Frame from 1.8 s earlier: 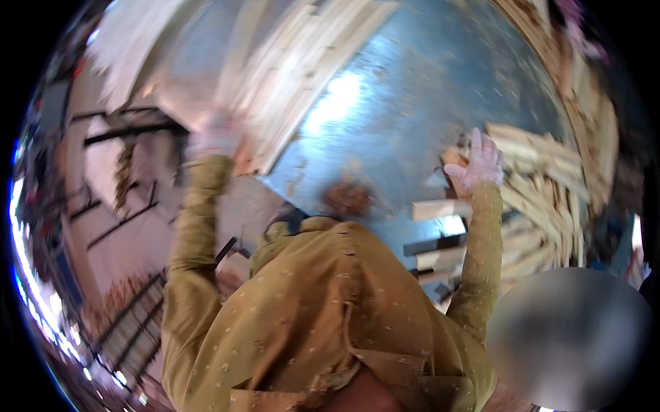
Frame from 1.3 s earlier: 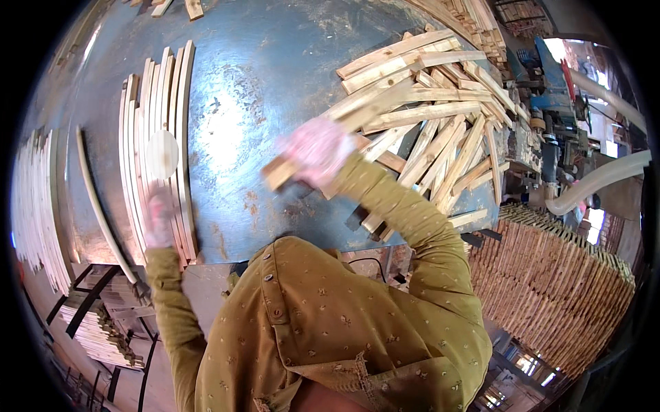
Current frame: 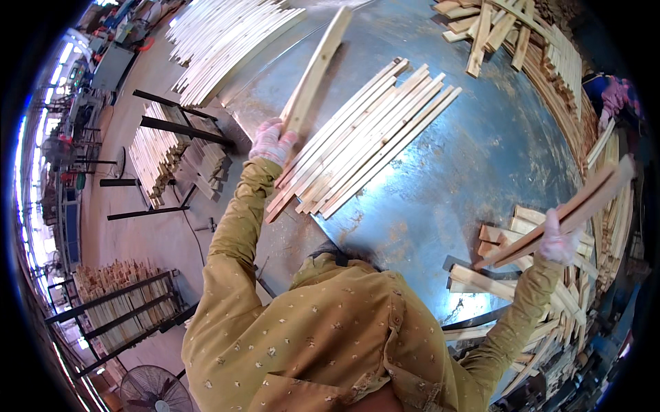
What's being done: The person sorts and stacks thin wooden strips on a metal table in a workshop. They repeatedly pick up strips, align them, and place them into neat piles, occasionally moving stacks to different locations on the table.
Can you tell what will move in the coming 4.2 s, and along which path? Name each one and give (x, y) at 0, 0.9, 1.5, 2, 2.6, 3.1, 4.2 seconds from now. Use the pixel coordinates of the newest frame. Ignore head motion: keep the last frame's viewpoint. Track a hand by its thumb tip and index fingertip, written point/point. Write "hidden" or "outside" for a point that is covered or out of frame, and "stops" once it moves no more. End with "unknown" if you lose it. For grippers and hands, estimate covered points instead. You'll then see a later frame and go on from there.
small bundle of knotty strips: (312, 82) (283, 116) (203, 226) (205, 374) (226, 354) (187, 377) hidden
pair of wooden strips: (562, 218) (474, 199) (474, 199) (474, 199) (474, 199) (474, 199) (449, 189)
wooden strip with dark knot: hidden (387, 152) (432, 196) (298, 191) (237, 225) (179, 263) (418, 401)
left hand: (291, 138)/(286, 131) (300, 155)/(321, 150) (265, 227)/(275, 215) (231, 363)/(235, 365) (251, 350)/(252, 352) (190, 310)/(209, 296) (396, 255)/(409, 221)
right hand: (553, 211)/(563, 204) (359, 182)/(380, 155) (411, 202)/(409, 197) (277, 234)/(279, 190) (230, 249)/(235, 230) (174, 265)/(171, 246) (384, 397)/(392, 400)

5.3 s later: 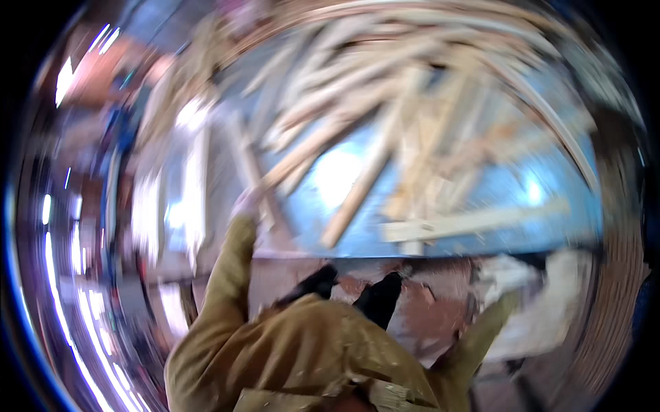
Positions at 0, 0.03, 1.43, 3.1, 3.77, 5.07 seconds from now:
pair of wooden strips: (258, 180) (265, 159) (237, 153) (279, 148) (262, 163) hidden
pale wooden slat: hidden hidden (274, 77) (285, 67) hidden hidden
tan knotty wooden strip: hidden hidden hidden hidden (278, 114) (340, 175)
left hand: (252, 189)/(258, 189) (254, 185)/(261, 183) (201, 200)/(218, 196) (226, 167)/(246, 171) (234, 187)/(242, 188) (289, 194)/(311, 181)
right hand: (549, 274)/(554, 271) (551, 278)/(557, 273) (285, 124)/(298, 100) (276, 124)/(292, 111) (275, 148)/(281, 144) (285, 226)/(285, 222)

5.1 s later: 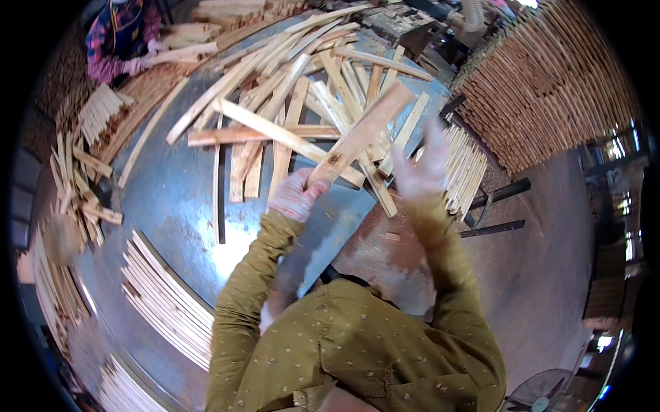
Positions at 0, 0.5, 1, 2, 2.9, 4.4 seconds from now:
tan knotty wooden strip: (356, 139) (432, 120) (440, 148) hidden hidden hidden
pale wooden strip: hidden (308, 144) (266, 167) (188, 261) hidden hidden
curved pale wooden strip: (289, 141) (289, 141) (289, 141) (356, 138) (398, 135) hidden
thin wooden strip: (218, 177) (218, 177) (218, 177) (218, 177) (224, 165) (155, 306)
left hand: (329, 184)/(321, 176) (347, 161)/(328, 143) (290, 168)/(259, 170) (213, 276)/(200, 277) (231, 219)/(222, 218) (215, 318)/(209, 313)
right hand: (389, 158)/(413, 127) (412, 186)/(430, 174) (429, 160)/(433, 164) (360, 156)/(366, 142) (396, 137)/(417, 132) (207, 280)/(210, 281)

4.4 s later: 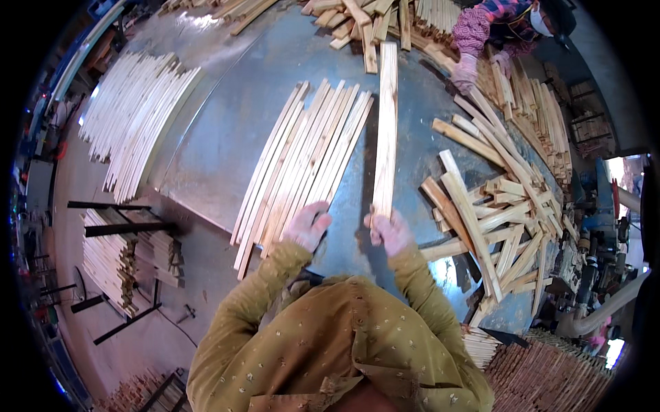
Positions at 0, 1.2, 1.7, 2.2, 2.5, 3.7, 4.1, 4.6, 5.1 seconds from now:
row of aligned wooden strips: (297, 165) (297, 165) (297, 165) (297, 165) (297, 165) (319, 145) (323, 134) (353, 44) (329, 134)
light wooden strip: (386, 132) (403, 216) (367, 195) (345, 174) (346, 180) hidden hidden hidden hidden
reddish wooden strip: (452, 218) (450, 229) (442, 219) (404, 194) (375, 188) hidden hidden hidden hidden
whitish wooden strip: (471, 221) (476, 214) (458, 215) (428, 213) (411, 189) hidden hidden hidden hidden
left hand: (331, 218)/(326, 205) (414, 230)/(410, 232) (368, 205)/(370, 212) (341, 209)/(336, 182) (379, 237)/(360, 219) (276, 183)/(264, 188) (301, 104)/(286, 86) outside (281, 129)/(286, 116)
right hand: (377, 207)/(372, 207) (459, 249)/(483, 226) (452, 234)/(443, 219) (421, 189)/(408, 186) (391, 191)/(400, 187) (365, 149)/(375, 156) (366, 121)/(377, 113) (438, 55)/(432, 39) (361, 159)/(385, 144)

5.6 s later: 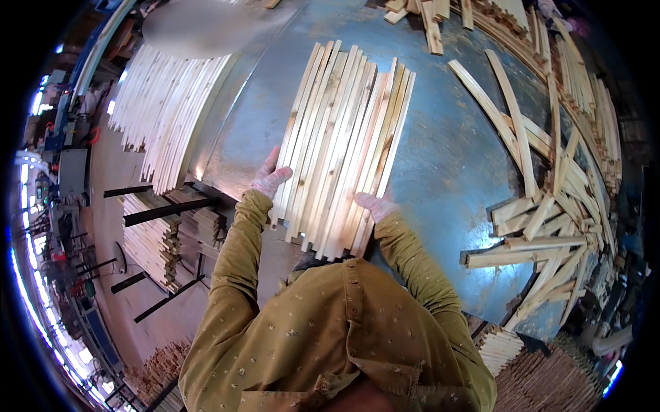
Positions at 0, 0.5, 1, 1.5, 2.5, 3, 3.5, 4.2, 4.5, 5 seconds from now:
row of aligned wooden strips: (338, 149) (277, 132) (247, 120) (233, 121) stops
yellowish wooden strip: hidden hidden hidden (280, 129) (273, 99) outside hidden hidden hidden hidden
long wooden strip: hidden hidden hidden (294, 127) (262, 83) (279, 98) (309, 113) (264, 35) (248, 33) (303, 65)
orange-tinted wooden strip: hidden hidden hidden hidden hidden hidden hidden (240, 114) (223, 115) (255, 72)
left hand: (289, 169)/(279, 147) (231, 154)/(216, 148) (220, 163)/(202, 145) (274, 183)/(287, 176) (259, 184)/(270, 164) (275, 165)/(287, 165) (235, 184)/(220, 174) (213, 203)/(203, 189) (191, 200)/(193, 198) (210, 171)/(220, 157)
right hand: (355, 197)/(378, 180) (281, 168)/(312, 165) (262, 150)/(280, 150) (305, 156)/(302, 156) (261, 185)/(258, 175) (415, 13)/(437, 15) (294, 115)/(308, 99) (269, 42)/(264, 26) (248, 44)/(246, 29) (284, 74)/(313, 48)

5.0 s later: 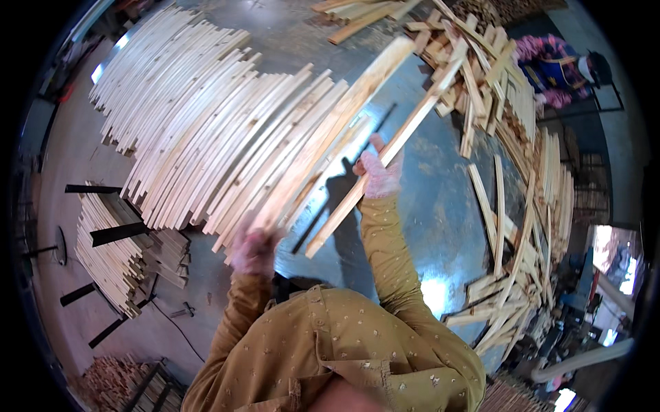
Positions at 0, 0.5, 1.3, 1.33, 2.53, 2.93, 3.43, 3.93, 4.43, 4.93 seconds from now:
long wooden strip: (387, 154) (416, 181) (394, 202) (394, 202) (394, 202) (394, 202) (403, 197) (401, 217) (401, 275) (311, 262)
orange-tinted wooden strip: (330, 134) (404, 185) (382, 209) (382, 209) (382, 209) (409, 195) (452, 232) (452, 232) (449, 218) (435, 217)
plain pale wooden strip: hidden hidden (243, 139) (243, 139) (218, 152) (344, 209) (355, 223) (349, 205) (385, 268) (301, 257)
left hand: (252, 235)/(256, 213) (354, 257)/(354, 237) (167, 221)/(178, 222) (168, 217)/(179, 216) (255, 171)/(257, 145) (351, 218)/(347, 212) (343, 255)/(340, 248) (317, 195)/(351, 219) (347, 309)/(358, 290) (312, 316)/(305, 279)
right hand: (365, 155)/(394, 134) (389, 193)/(403, 177) (330, 95)/(337, 78) (317, 84)/(323, 69) (331, 223)/(356, 189) (391, 260)/(409, 249) (377, 248)/(407, 234) (447, 251)/(452, 239) (433, 232)/(448, 228) (410, 256)/(419, 248)

